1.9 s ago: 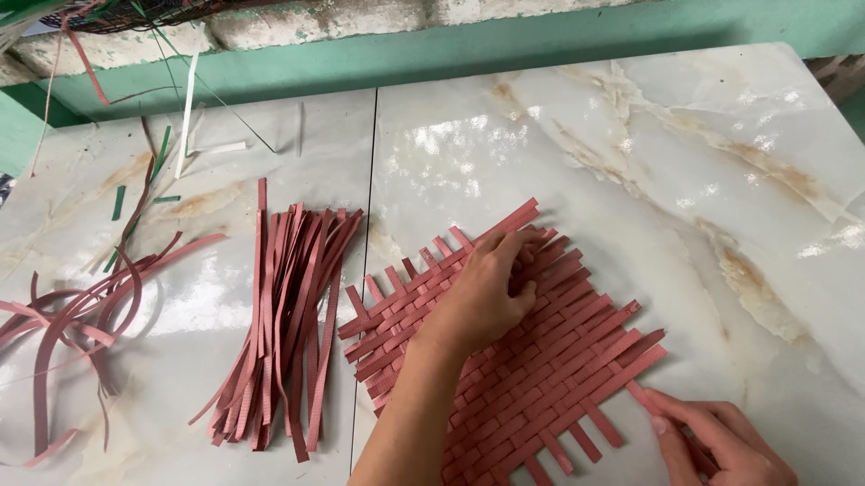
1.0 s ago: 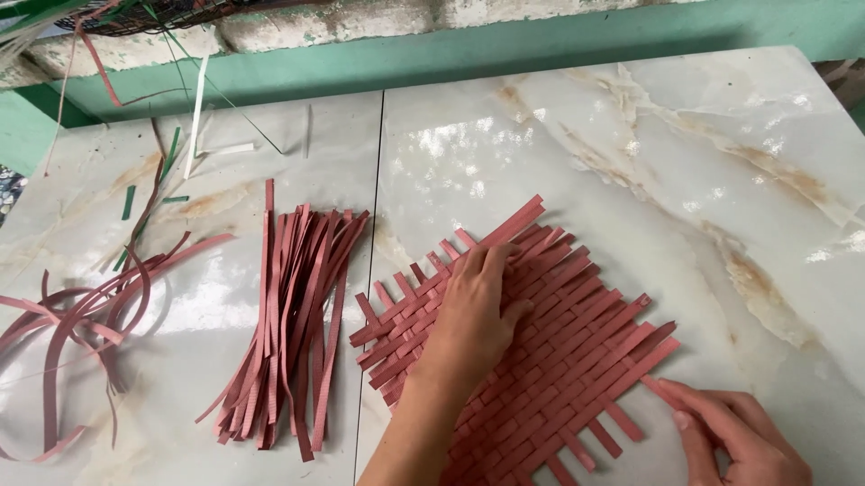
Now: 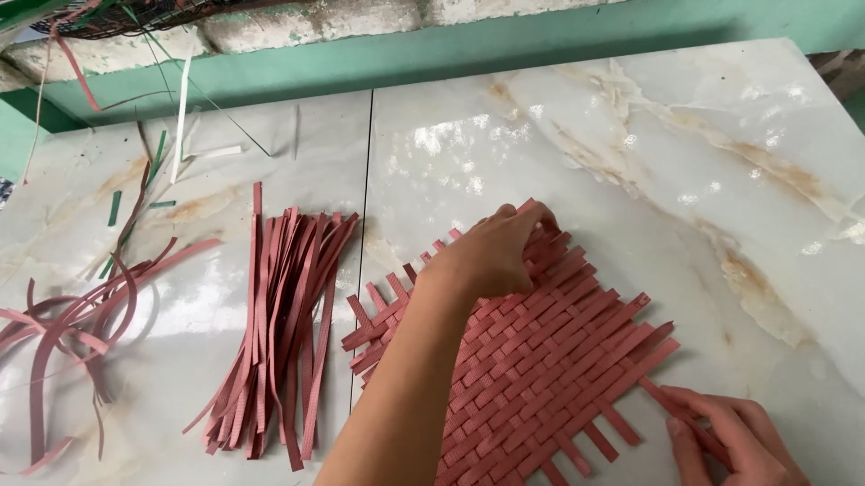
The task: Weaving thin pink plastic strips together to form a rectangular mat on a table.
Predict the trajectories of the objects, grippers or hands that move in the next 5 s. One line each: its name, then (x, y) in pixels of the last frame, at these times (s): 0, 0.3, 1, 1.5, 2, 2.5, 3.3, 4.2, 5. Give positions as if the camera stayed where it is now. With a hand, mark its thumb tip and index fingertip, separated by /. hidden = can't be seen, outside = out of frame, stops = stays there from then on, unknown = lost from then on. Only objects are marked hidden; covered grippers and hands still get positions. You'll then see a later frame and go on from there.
single pink plastic strip: (626, 363) (626, 363) (620, 369) (623, 367) (628, 360) (625, 355) (619, 353) (612, 340) (611, 334)
left hand: (516, 285)/(547, 240) (506, 283)/(521, 264) (512, 288)/(535, 234) (511, 291)/(523, 240) (495, 240)/(535, 230) (522, 232)/(556, 217) (480, 266)/(510, 252) (500, 268)/(513, 232) (490, 242)/(514, 209)
right hand: (677, 420)/(664, 386) (673, 416)/(666, 390) (666, 424)/(662, 406) (654, 405)/(651, 386) (661, 409)/(657, 387) (661, 411)/(657, 389) (675, 424)/(670, 400) (657, 400)/(657, 379) (669, 405)/(675, 390)

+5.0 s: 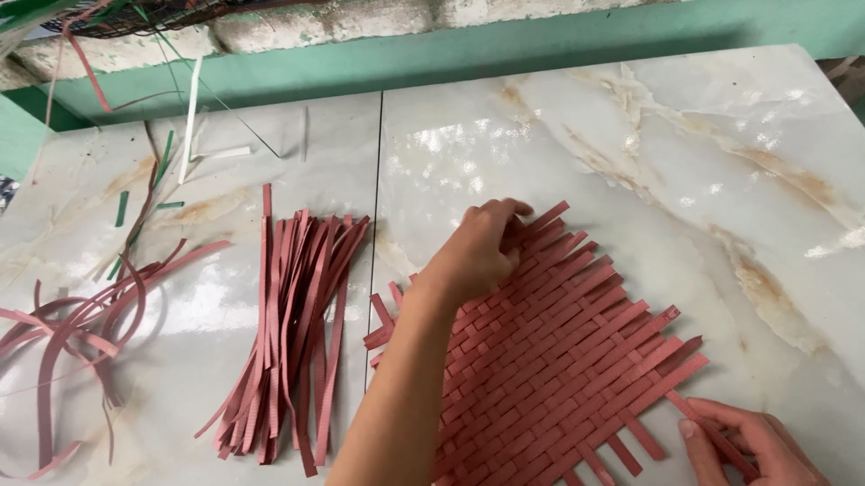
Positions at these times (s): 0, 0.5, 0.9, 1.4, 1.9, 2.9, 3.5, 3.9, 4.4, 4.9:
single pink plastic strip: (627, 343) (620, 338) (617, 336) (612, 333) (609, 338) (602, 328) (593, 332) (592, 331) (590, 331) (582, 333)
left hand: (505, 249)/(528, 216) (509, 252)/(529, 224) (511, 255)/(532, 225) (491, 247)/(486, 209) (555, 305)/(550, 281) (571, 309)/(543, 241) (572, 308)/(536, 241) (580, 310)/(523, 256) (575, 310)/(576, 297) (569, 301)/(566, 296)
right hand: (686, 415)/(692, 399) (691, 428)/(699, 410) (681, 408)/(680, 392) (690, 430)/(686, 406) (679, 418)/(674, 402) (627, 410)/(674, 372) (596, 415)/(634, 363) (595, 409)/(633, 380) (598, 407)/(621, 373) (590, 409)/(603, 372)

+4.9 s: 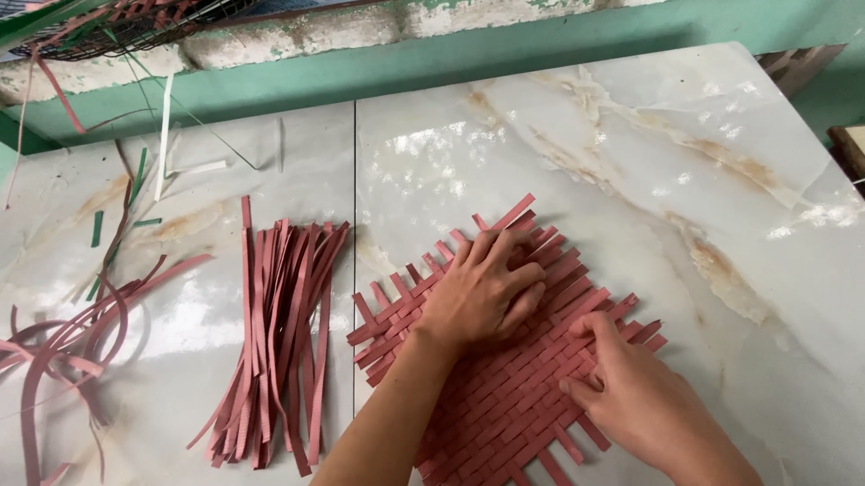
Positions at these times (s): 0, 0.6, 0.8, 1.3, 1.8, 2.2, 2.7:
left hand: (538, 285)/(537, 281) (554, 310)/(525, 252) (510, 277)/(490, 226) (455, 249)/(472, 210) (476, 257)/(500, 216) (481, 255)/(502, 219) (543, 381)/(504, 338)
right hand: (564, 383)/(574, 349) (572, 394)/(608, 345) (568, 405)/(606, 373) (566, 406)/(606, 387) (567, 403)/(606, 386) (565, 404)/(608, 387) (645, 409)/(664, 396)

